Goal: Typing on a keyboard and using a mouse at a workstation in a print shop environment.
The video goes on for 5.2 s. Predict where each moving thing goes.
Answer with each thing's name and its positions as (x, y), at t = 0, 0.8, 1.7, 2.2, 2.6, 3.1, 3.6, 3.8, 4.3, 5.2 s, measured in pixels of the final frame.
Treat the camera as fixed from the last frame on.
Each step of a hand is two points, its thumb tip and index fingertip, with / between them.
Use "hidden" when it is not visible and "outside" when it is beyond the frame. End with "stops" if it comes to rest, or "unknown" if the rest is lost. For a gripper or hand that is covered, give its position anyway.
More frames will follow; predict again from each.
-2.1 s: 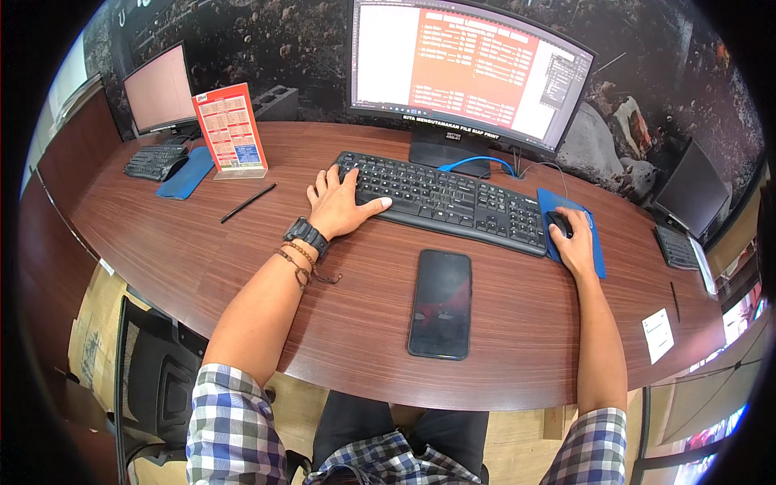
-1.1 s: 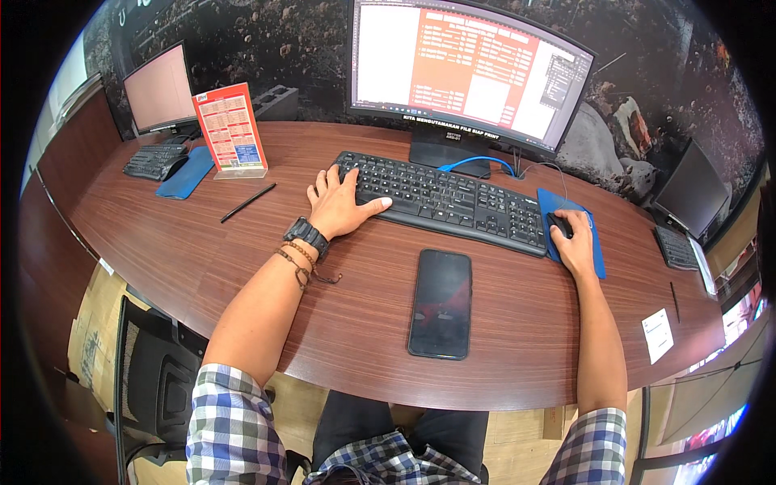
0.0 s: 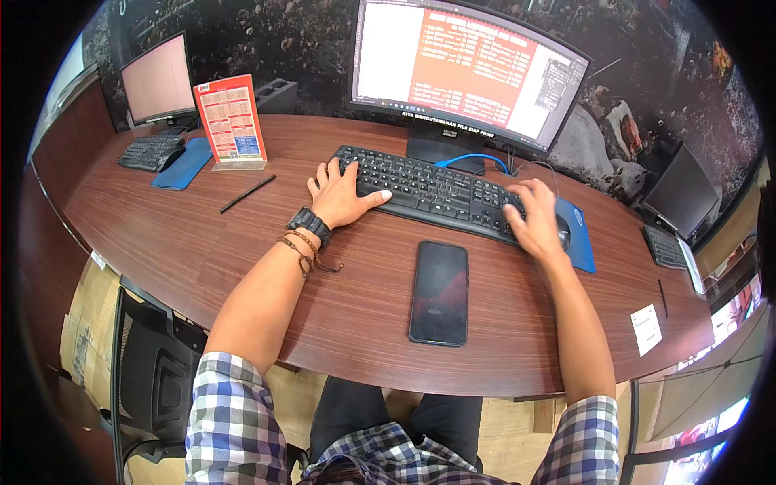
black wired computer mouse: (561, 232) (557, 220) (554, 221) (555, 218) (554, 218) stops
left hand: (387, 197)/(350, 165) (389, 199)/(352, 166) (394, 196)/(362, 162) (621, 453)/(623, 444) (618, 467)/(618, 456) (613, 476)/(611, 466) (606, 483)/(602, 472) (604, 484)/(599, 473) outside/(582, 478) (402, 163)/(379, 135)
right hand: (510, 209)/(511, 191) (553, 213)/(559, 208) (546, 220)/(552, 209) (550, 217)/(556, 204) (549, 216)/(554, 204) (546, 215)/(551, 203) (547, 215)/(552, 203) (546, 216)/(551, 203) stops

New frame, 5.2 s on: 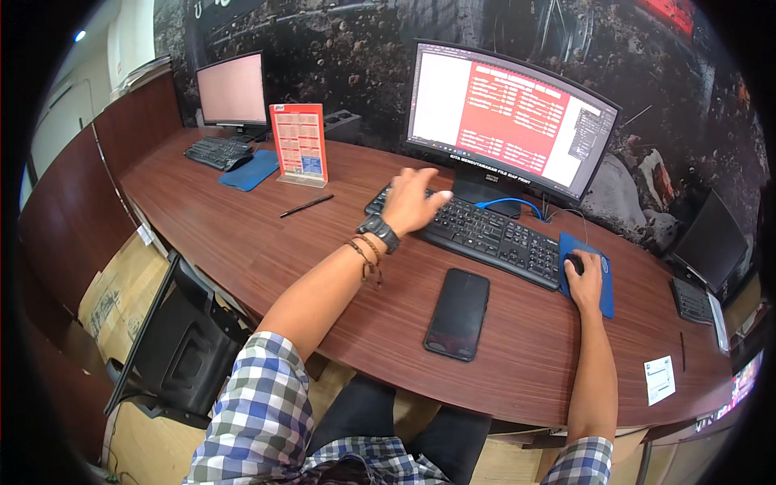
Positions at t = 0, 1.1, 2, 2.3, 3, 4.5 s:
left hand: (447, 198)/(431, 171) (430, 225)/(402, 185) (432, 231)/(399, 191) (430, 232)/(398, 191) unknown

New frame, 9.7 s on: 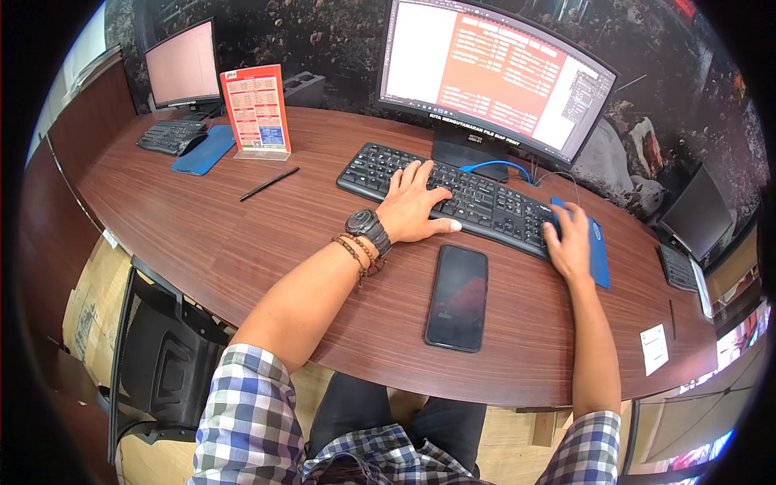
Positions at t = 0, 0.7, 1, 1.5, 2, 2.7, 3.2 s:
left hand: (455, 229)/(448, 196) (455, 233)/(452, 199) (455, 233)/(452, 198) (454, 233)/(451, 196) (459, 229)/(457, 187) (458, 236)/(453, 199) (427, 200)/(408, 168)
right hand: (547, 227)/(554, 208) (557, 219)/(560, 208) (566, 230)/(572, 220) stops

